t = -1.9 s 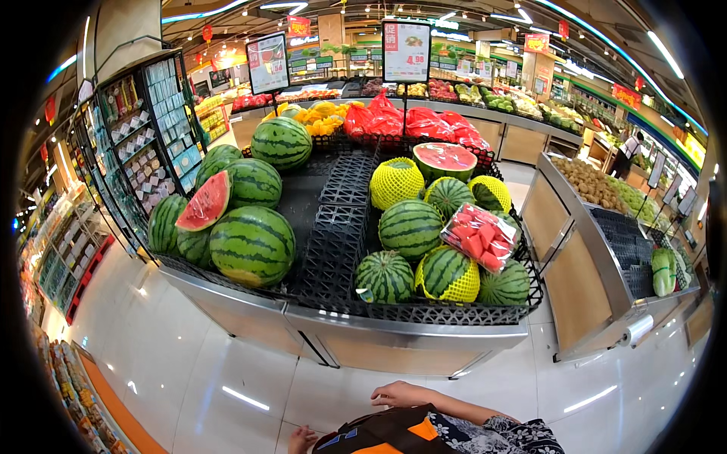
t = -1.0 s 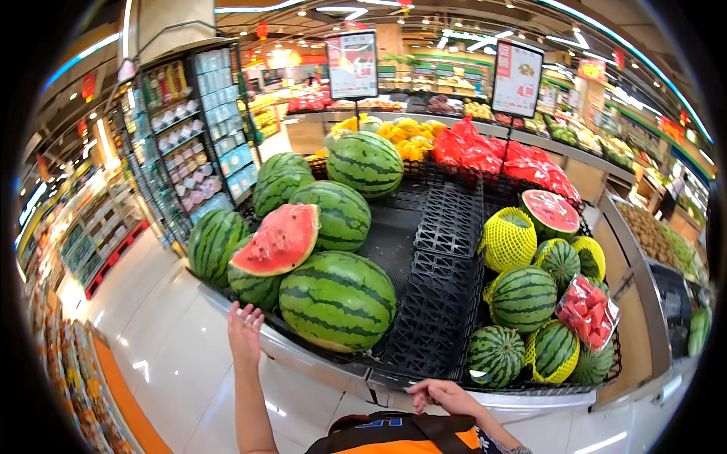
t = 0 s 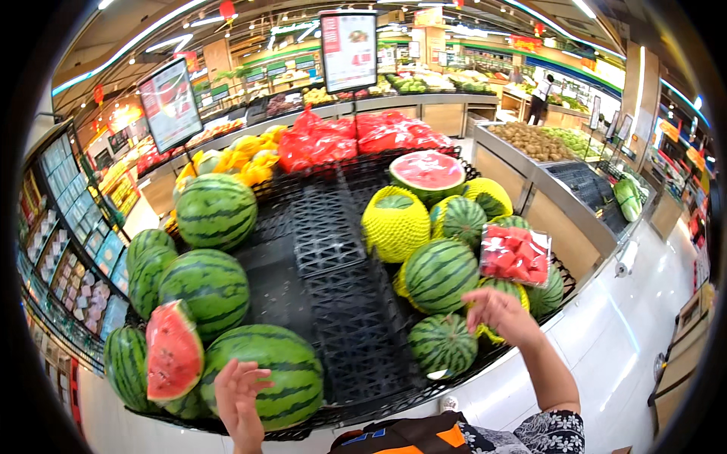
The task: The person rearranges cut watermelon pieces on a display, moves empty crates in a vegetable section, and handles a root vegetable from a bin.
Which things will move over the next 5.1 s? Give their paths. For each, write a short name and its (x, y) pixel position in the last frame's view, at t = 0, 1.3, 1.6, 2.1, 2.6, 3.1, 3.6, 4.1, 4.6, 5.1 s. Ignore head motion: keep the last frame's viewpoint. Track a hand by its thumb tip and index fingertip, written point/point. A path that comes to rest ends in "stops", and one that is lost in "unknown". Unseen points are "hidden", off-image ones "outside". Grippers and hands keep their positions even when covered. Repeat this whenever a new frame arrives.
plastic-wrapped watermelon half: (427, 175) (427, 175) (427, 175) (427, 175) (427, 175) (427, 178) (428, 178) (464, 140) (587, 177) (661, 237)
left hand: (239, 405)/(233, 359) (547, 367)/(534, 358) (604, 297)/(589, 290) (587, 236)/(566, 227) (459, 195)/(438, 208) (399, 200)/(386, 223) (404, 192)/(396, 196) (486, 147)/(457, 158) (631, 188)/(618, 206) (666, 230)/(674, 268)
right hand: (490, 299)/(466, 300) (647, 235)/(634, 239) (643, 243)/(634, 248) (603, 231)/(598, 239) (542, 192)/(539, 201) (444, 164)/(434, 180) (416, 176)/(406, 189) (439, 135)/(429, 143) (518, 171)/(523, 184) (612, 252)/(628, 284)

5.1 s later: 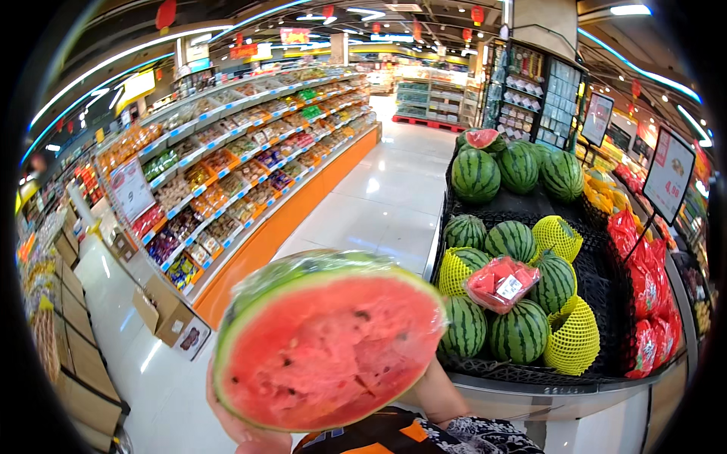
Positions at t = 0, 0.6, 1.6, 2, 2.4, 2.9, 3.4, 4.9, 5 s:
plastic-wrapped watermelon half: (327, 344) (353, 209) (448, 176) (521, 185) (530, 209) (536, 205) (532, 196) stops
left hand: outside/(218, 358) (256, 219)/(279, 200) (416, 151)/(432, 162) (494, 166)/(504, 176) (505, 196)/(511, 205) (504, 202)/(508, 210) (437, 165)/(444, 172) (474, 142)/(481, 146) (474, 140)/(479, 146)
right hand: (444, 300)/(388, 282) (447, 240)/(414, 221) (495, 189)/(487, 190) (563, 186)/(553, 189) (569, 206)/(558, 213) (568, 205)/(573, 215) (516, 158)/(518, 165) (510, 152)/(513, 157) (511, 153)/(514, 160)

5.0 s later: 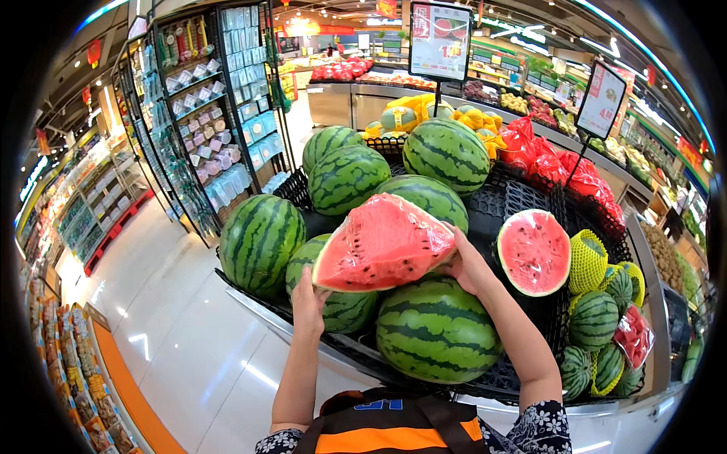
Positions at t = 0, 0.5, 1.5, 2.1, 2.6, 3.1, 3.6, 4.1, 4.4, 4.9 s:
plastic-wrapped watermelon wedge: (383, 244) (383, 249) (383, 251) (377, 257) (391, 260) (389, 261) (389, 261) (390, 262) (388, 261) (382, 257)
left hand: (304, 269)/(322, 265) (319, 284)/(335, 277) (324, 191)/(340, 195) (322, 226)/(352, 227) (334, 282)/(341, 270) (334, 277)/(330, 262) (338, 286)/(333, 267) (316, 270)/(319, 257) (320, 247)/(340, 239) (322, 261)/(326, 248)
right hand: (457, 229)/(440, 225) (471, 209)/(446, 217) (386, 339)/(395, 317) (464, 277)/(421, 304) (467, 222)/(450, 258) (477, 234)/(449, 251) (475, 235)/(460, 232) (485, 261)/(476, 255) (489, 248)/(457, 239) (481, 229)/(452, 229)

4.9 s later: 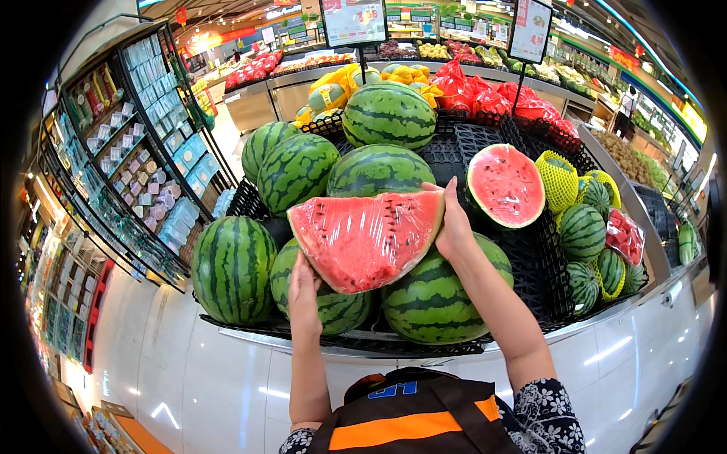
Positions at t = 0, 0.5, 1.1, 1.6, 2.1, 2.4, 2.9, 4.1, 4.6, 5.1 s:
clear box of watermelon chunks: (625, 236) (625, 236) (625, 236) (625, 236) (625, 236) (625, 236) (625, 236) (624, 238) (635, 236) (640, 232)
left hand: (306, 267)/(304, 251) (400, 367)/(398, 368) (429, 380)/(419, 393) (515, 405)/(514, 406) (547, 415)/(550, 418) (577, 399)/(579, 399) (614, 357)/(612, 358) (594, 221)/(588, 218) (604, 231)/(598, 225) (616, 237)/(608, 229)
right hand: (455, 179)/(424, 188) (535, 307)/(511, 330) (480, 381)/(467, 396) (539, 386)/(529, 399) (554, 407)/(546, 413) (562, 414)/(555, 418) (585, 411)/(579, 415) (634, 256)/(626, 249) (644, 257)/(635, 247) (644, 259)/(638, 240)

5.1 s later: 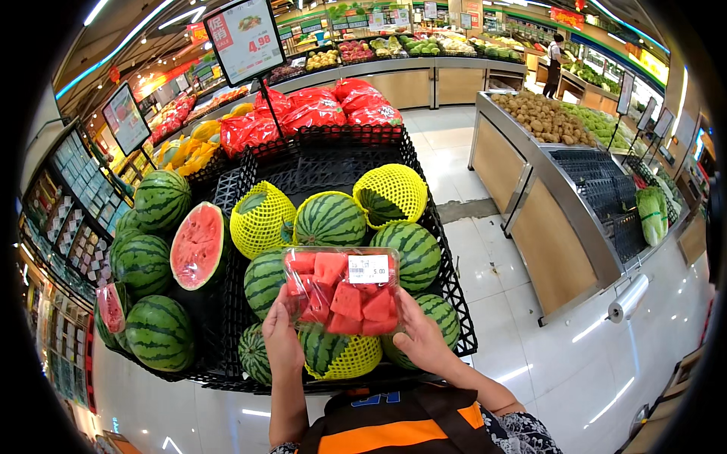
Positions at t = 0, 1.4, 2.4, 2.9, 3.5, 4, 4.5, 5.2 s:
left hand: (280, 302)/(288, 285) (269, 317)/(276, 297) (291, 301)/(292, 287) (296, 300)/(296, 287) (304, 302)/(301, 285) (307, 307)/(303, 289) (301, 300)/(299, 285) (303, 305)/(307, 292)

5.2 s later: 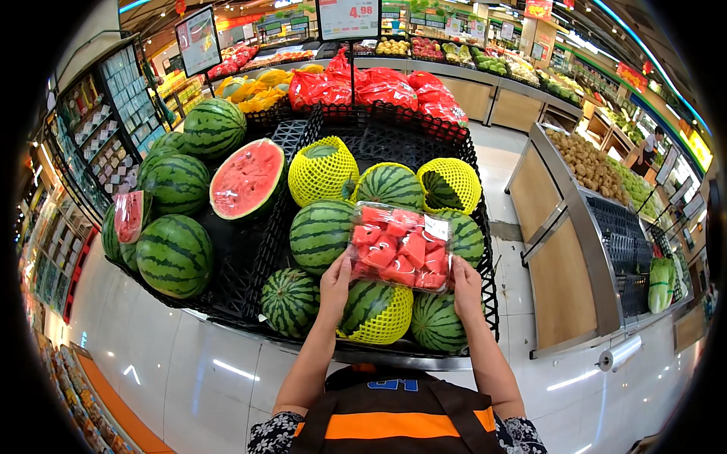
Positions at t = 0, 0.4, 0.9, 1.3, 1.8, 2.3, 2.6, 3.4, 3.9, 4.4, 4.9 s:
clear box of watermelon chunks: (400, 246) (397, 248) (382, 252) (341, 294) (324, 361) (303, 290) (315, 190) (330, 170) stops
left hand: (348, 260)/(352, 250) (349, 261)/(353, 250) (331, 268)/(343, 255) (298, 299)/(316, 287) (273, 344)/(292, 328) (263, 283)/(281, 271) (280, 198)/(295, 191) (300, 189)/(312, 183) (286, 200)/(293, 179) (243, 254)/(258, 217) (383, 385)/(383, 374)
right hand: (455, 260)/(445, 257) (447, 257)/(447, 247) (469, 273)/(456, 257) (437, 334)/(428, 296) (417, 403)/(421, 357) (393, 314)/(392, 289) (386, 191)/(380, 188) (386, 170)/(396, 183) (419, 277)/(416, 266) outside outside

